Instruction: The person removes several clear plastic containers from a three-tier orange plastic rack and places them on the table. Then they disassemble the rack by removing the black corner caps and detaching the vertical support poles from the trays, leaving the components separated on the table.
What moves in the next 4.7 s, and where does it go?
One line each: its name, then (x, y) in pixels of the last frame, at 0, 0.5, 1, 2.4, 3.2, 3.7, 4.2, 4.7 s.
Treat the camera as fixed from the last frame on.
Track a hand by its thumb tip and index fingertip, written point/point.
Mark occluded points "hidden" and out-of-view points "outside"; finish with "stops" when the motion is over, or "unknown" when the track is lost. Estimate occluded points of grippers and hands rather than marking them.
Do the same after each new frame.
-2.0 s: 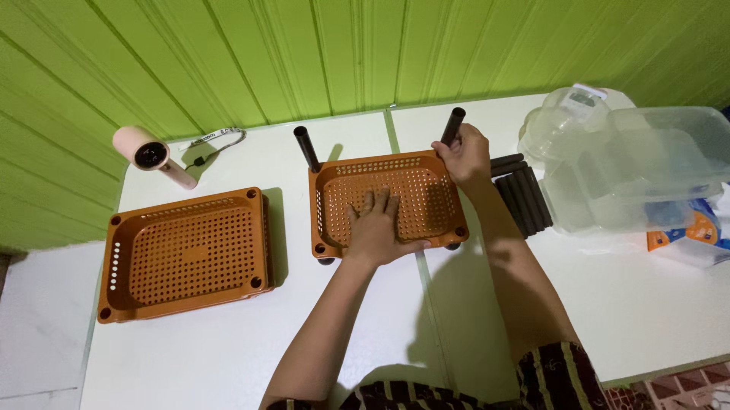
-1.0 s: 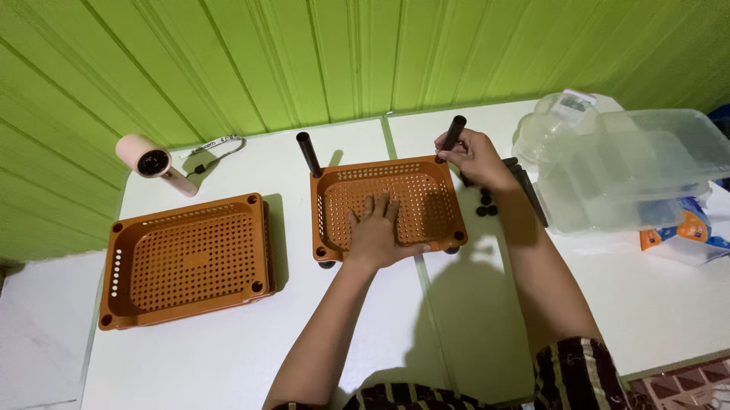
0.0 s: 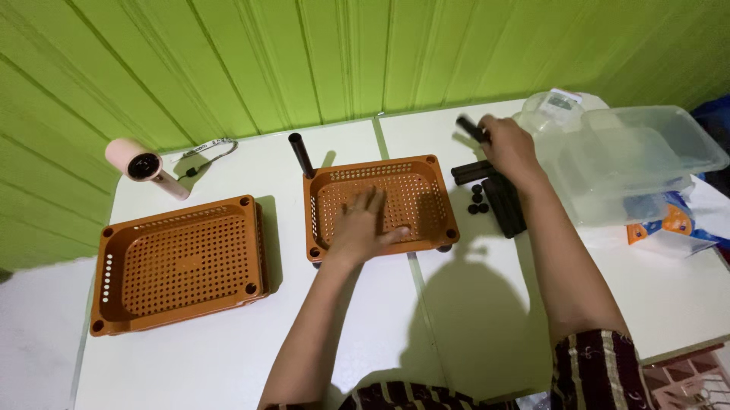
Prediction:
black support pole: (474, 131) (472, 162) stops
black support pole: (302, 155) (302, 155) (302, 155) (303, 151) (309, 149) (392, 88) (466, 152) (466, 154)
left hand: (409, 235)/(381, 190) (347, 203)/(324, 181) (316, 195)/(296, 178) (313, 197)/(307, 191) (314, 195)/(308, 189) (319, 193)/(303, 186) stops
right hand: (485, 145)/(482, 133) (481, 156)/(474, 156) (349, 151)/(353, 137) (305, 171)/(316, 163) (307, 167)/(312, 159) (394, 118)/(396, 89) (482, 150)/(471, 147) (478, 153)/(463, 144)

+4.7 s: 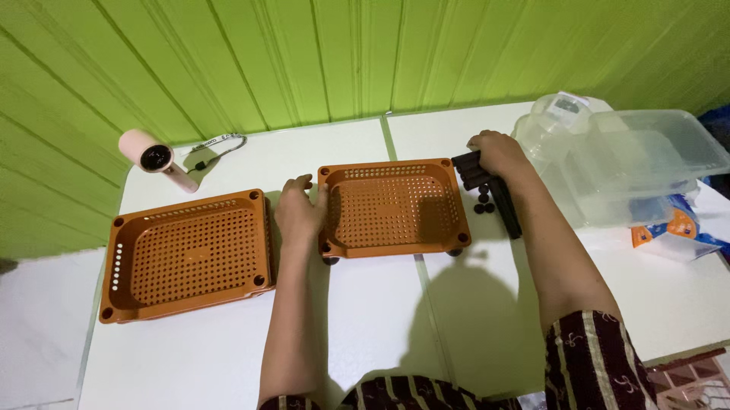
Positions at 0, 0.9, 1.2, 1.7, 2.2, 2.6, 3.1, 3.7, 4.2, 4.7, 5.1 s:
orange perforated tray: (392, 208) (388, 211) (389, 210) (385, 207) (385, 232) stops
black plastic foot: hidden hidden hidden (444, 227) (465, 272) (458, 254) (455, 255) (453, 252) (503, 223) hidden hidden
black plastic foot: (454, 252) (450, 257) (458, 240) (472, 208) (448, 181) (437, 177) (437, 179) (437, 179) (437, 179) (437, 179) (430, 174)
black plastic foot: hidden hidden hidden (314, 241) (321, 290) (319, 272) stops
black plastic foot: (331, 260) (324, 262) (317, 252) (304, 230) (309, 198) (317, 195) (310, 191) stops
left hand: (324, 188)/(310, 178) (338, 270)/(306, 222) (334, 256)/(310, 220) (305, 204)/(301, 192) (300, 174)/(310, 201) (314, 178)/(312, 197) (437, 271)/(424, 214) (433, 269)/(421, 216) stops
right hand: (486, 155)/(471, 146) (351, 250)/(352, 230) (436, 256)/(445, 200) (461, 188)/(464, 169) (440, 165)/(445, 182) (437, 159)/(438, 181) (435, 252)/(460, 248) (462, 276)/(443, 249) (491, 225)/(501, 216) (474, 211)/(489, 195) (413, 176)/(438, 170)

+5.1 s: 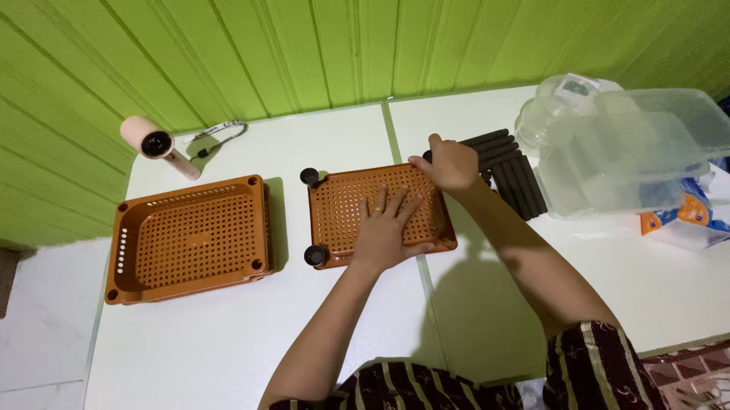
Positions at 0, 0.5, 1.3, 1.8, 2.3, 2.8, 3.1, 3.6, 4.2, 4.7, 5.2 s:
black plastic foot: (429, 157) (427, 156) (451, 150) (465, 189) stops
black plastic foot: (316, 255) (316, 255) (316, 255) (316, 255) (316, 255) (306, 256) (305, 260) (303, 262) (452, 147) (449, 159) (446, 172)
left hand: (431, 250)/(418, 197) (431, 250)/(418, 197) (431, 249)/(418, 196) (415, 240)/(394, 179) (344, 269)/(303, 206) (330, 259)/(321, 227) (334, 261)/(321, 230) (333, 260)/(322, 227) (336, 252)/(311, 212) (351, 217)/(336, 201) (361, 219)/(340, 190)
right hand: (412, 160)/(438, 154) (422, 165)/(428, 151) (453, 158)/(453, 144) (460, 196)/(470, 179) (332, 252)/(332, 225) (305, 276)/(305, 250) (318, 263)/(301, 253) (314, 270)/(303, 253) (438, 161)/(445, 147) (421, 157)/(429, 141) (299, 187)/(321, 172)

